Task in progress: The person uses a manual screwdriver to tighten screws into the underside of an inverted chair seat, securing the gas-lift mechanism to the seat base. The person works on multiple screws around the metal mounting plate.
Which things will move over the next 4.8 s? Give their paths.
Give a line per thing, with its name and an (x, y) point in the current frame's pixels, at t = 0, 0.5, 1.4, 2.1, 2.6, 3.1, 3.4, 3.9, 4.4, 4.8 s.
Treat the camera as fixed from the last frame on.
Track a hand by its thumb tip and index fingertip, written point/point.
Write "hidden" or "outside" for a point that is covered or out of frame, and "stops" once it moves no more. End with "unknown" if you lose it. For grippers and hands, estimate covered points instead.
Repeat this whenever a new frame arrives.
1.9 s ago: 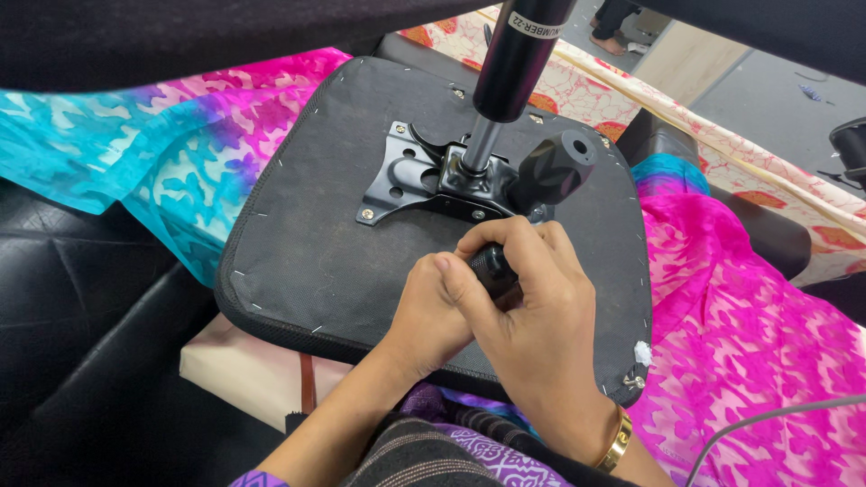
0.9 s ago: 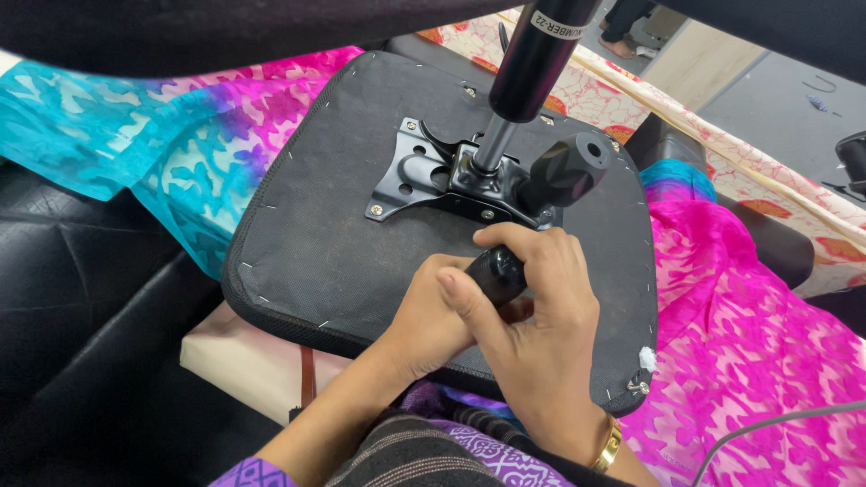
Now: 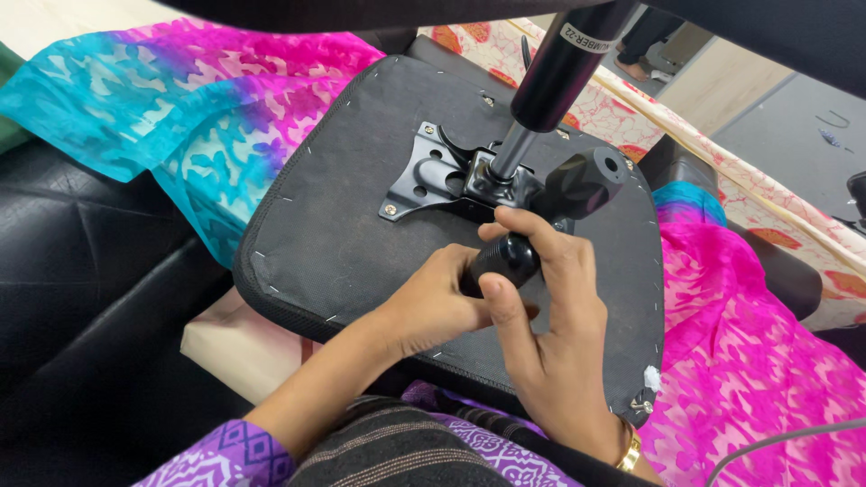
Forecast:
black-handled screwdriver: (495, 268) (512, 277) (513, 272) (517, 265) (519, 271) (520, 281) (513, 276) (515, 265) (533, 270) (519, 271)
left hand: (518, 311)/(513, 304) (528, 305)/(526, 304) (524, 310)/(534, 284) (517, 318)/(510, 312) (514, 314)/(500, 303) (527, 310)/(533, 296) (521, 308)/(509, 314) (511, 306)/(499, 304) (522, 317)/(524, 314) (517, 291)/(501, 297)
right hand: (480, 272)/(503, 208) (466, 273)/(512, 241) (489, 284)/(533, 232) (474, 263)/(541, 250) (502, 285)/(525, 235) (482, 279)/(511, 245) (475, 271)/(506, 240) (475, 260)/(509, 216) (501, 271)/(532, 238) (479, 264)/(513, 245)

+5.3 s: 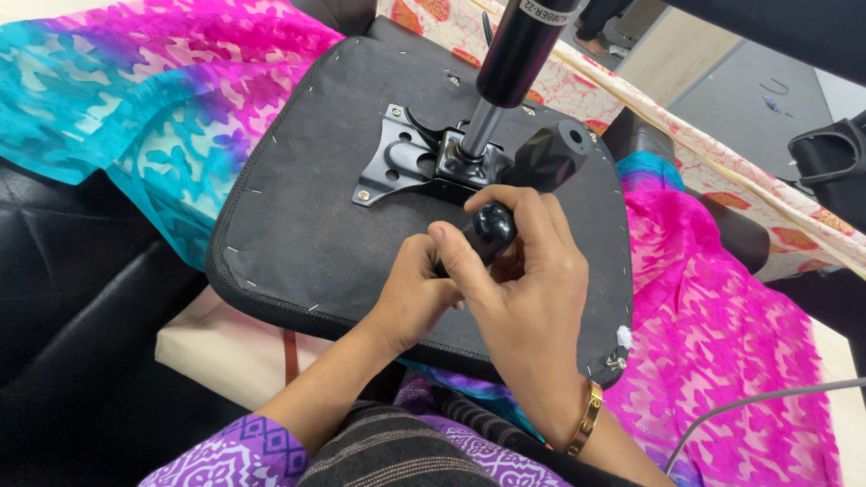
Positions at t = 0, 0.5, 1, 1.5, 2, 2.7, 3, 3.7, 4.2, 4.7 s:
black-handled screwdriver: (483, 235) (466, 250) (459, 252) (478, 249) (470, 247) (488, 253) (481, 255) (479, 256) (497, 260) (469, 258)
left hand: (468, 286)/(470, 285) (484, 283)/(489, 261) (474, 265)/(472, 268) (488, 272)/(503, 251) (465, 272)/(473, 268) (492, 284)/(485, 276) (487, 280)/(470, 295) (472, 292)/(467, 303) (429, 326)/(425, 296) (411, 328)/(407, 315)
right hand: (438, 227)/(476, 206) (442, 267)/(465, 192) (415, 261)/(452, 215) (437, 258)/(492, 200) (431, 260)/(480, 195) (451, 243)/(496, 211) (439, 252)/(488, 216) (438, 254)/(481, 206) (480, 255)/(542, 200) (490, 274)/(500, 186)

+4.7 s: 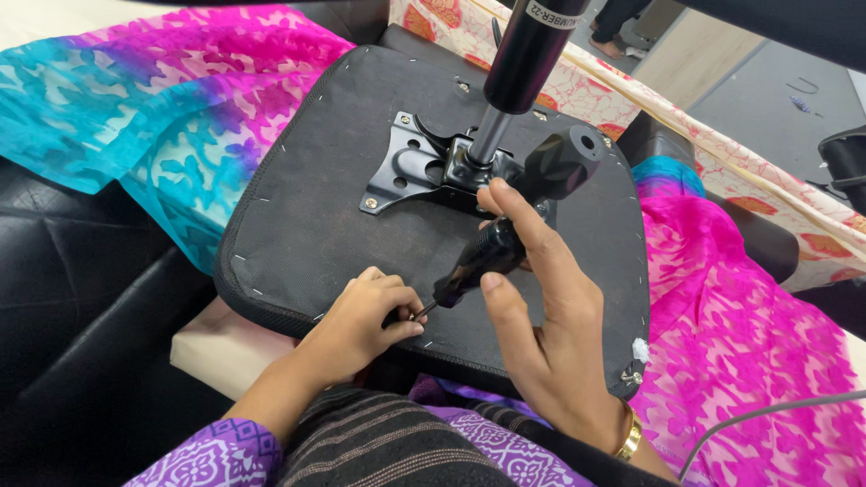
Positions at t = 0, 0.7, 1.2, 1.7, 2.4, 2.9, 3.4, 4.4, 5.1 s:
black-handled screwdriver: (476, 264) (485, 261) (452, 251) (451, 251) (466, 251) (452, 257) (463, 252) (462, 249) (488, 247)
right hand: (496, 281)/(505, 191) (461, 243)/(502, 198) (441, 251)/(450, 184) (435, 250)/(451, 186) (437, 240)/(476, 204) (438, 265)/(451, 186) (441, 253)/(465, 199) (445, 257)/(459, 188) (457, 222)/(501, 203)

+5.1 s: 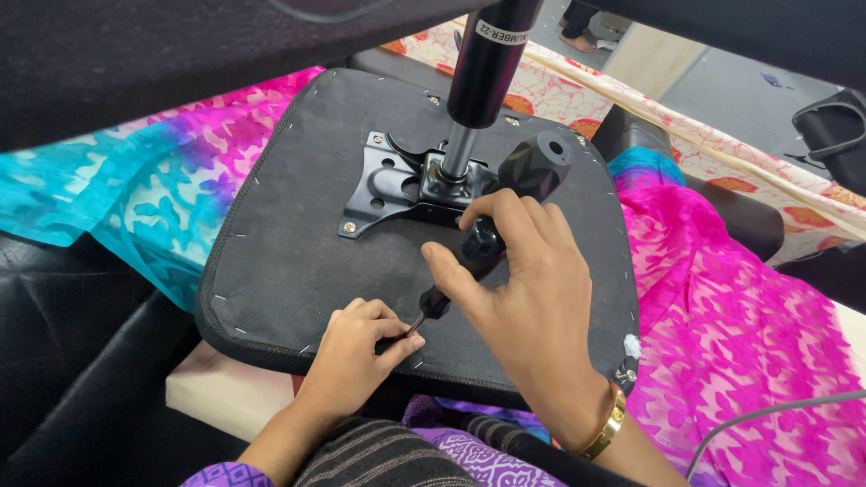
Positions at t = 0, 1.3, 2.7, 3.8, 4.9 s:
black-handled screwdriver: (467, 264) (511, 244) (475, 287) (471, 286) (588, 268)
left hand: (421, 342)/(407, 337) (524, 275)/(506, 224) (422, 328)/(422, 317) (456, 303)/(421, 231) (374, 253)/(356, 208)
right hand: (429, 247)/(471, 225) (653, 237)/(619, 207) (487, 319)/(514, 329) (485, 317)/(509, 330) (561, 293)/(571, 333)

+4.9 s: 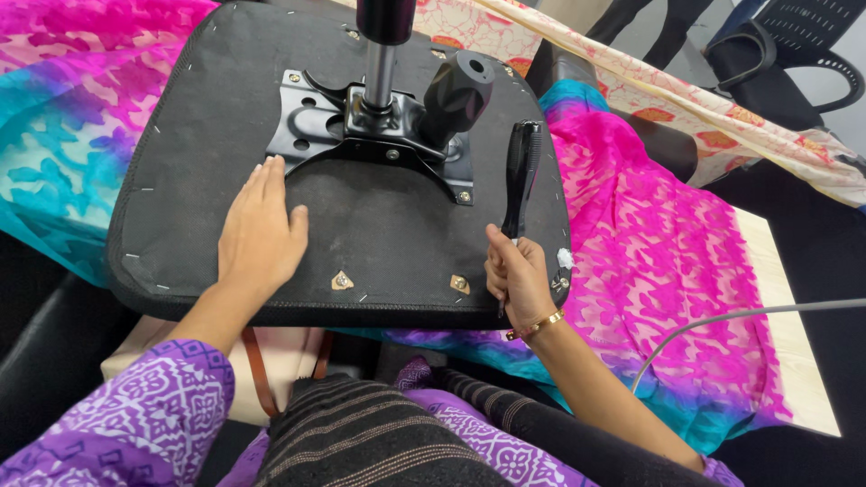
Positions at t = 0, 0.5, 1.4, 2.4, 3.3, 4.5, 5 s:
black-handled screwdriver: (518, 199) (530, 198) (621, 230) (645, 253) (637, 228) (618, 221) (641, 244)
left hand: (301, 207)/(274, 159) (220, 208)/(242, 176) (545, 280)/(533, 277) (549, 293)/(544, 287) stops
right hand: (494, 227)/(507, 265) (534, 218)/(518, 269) (584, 222)/(587, 197) (607, 230)/(596, 227) (599, 233)/(604, 217) (604, 244)/(620, 202) (600, 266)/(618, 208)

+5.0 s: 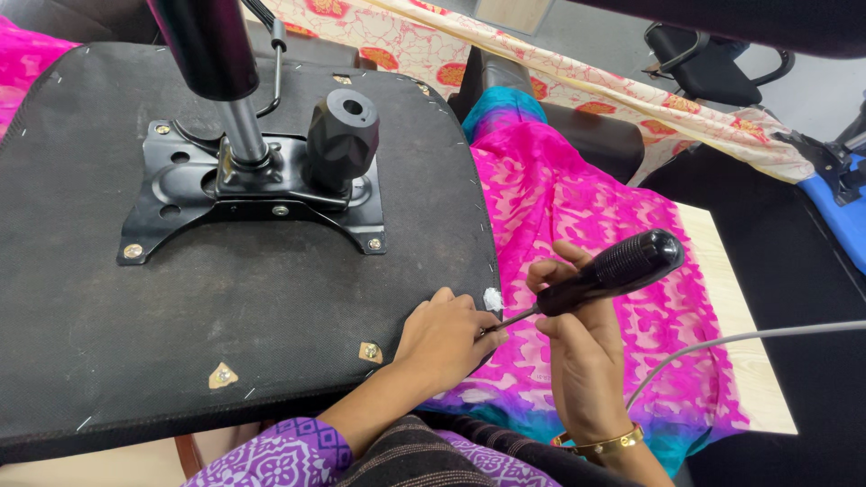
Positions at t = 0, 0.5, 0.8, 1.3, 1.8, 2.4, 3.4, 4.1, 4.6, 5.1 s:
black-handled screwdriver: (587, 284) (566, 269) (557, 261) (569, 275) (573, 282) (574, 281) (587, 284) (575, 293) (582, 279) (580, 281)
left hand: (503, 338)/(495, 329) (514, 328)/(506, 309) (517, 311)/(515, 298) (544, 313)/(536, 269) (558, 325)/(548, 268) (575, 325)/(564, 270) (585, 315)/(585, 250) (587, 327)/(583, 256) (577, 304)/(577, 256) (589, 317)/(582, 268)
right hand: (542, 320)/(556, 251) (515, 292)/(530, 271) (538, 308)/(558, 244) (525, 296)/(551, 263) (552, 291)/(637, 233) (577, 288)/(626, 252) (605, 275)/(656, 238) (609, 309)/(619, 259) (619, 291)/(623, 241) (618, 298)/(629, 251)

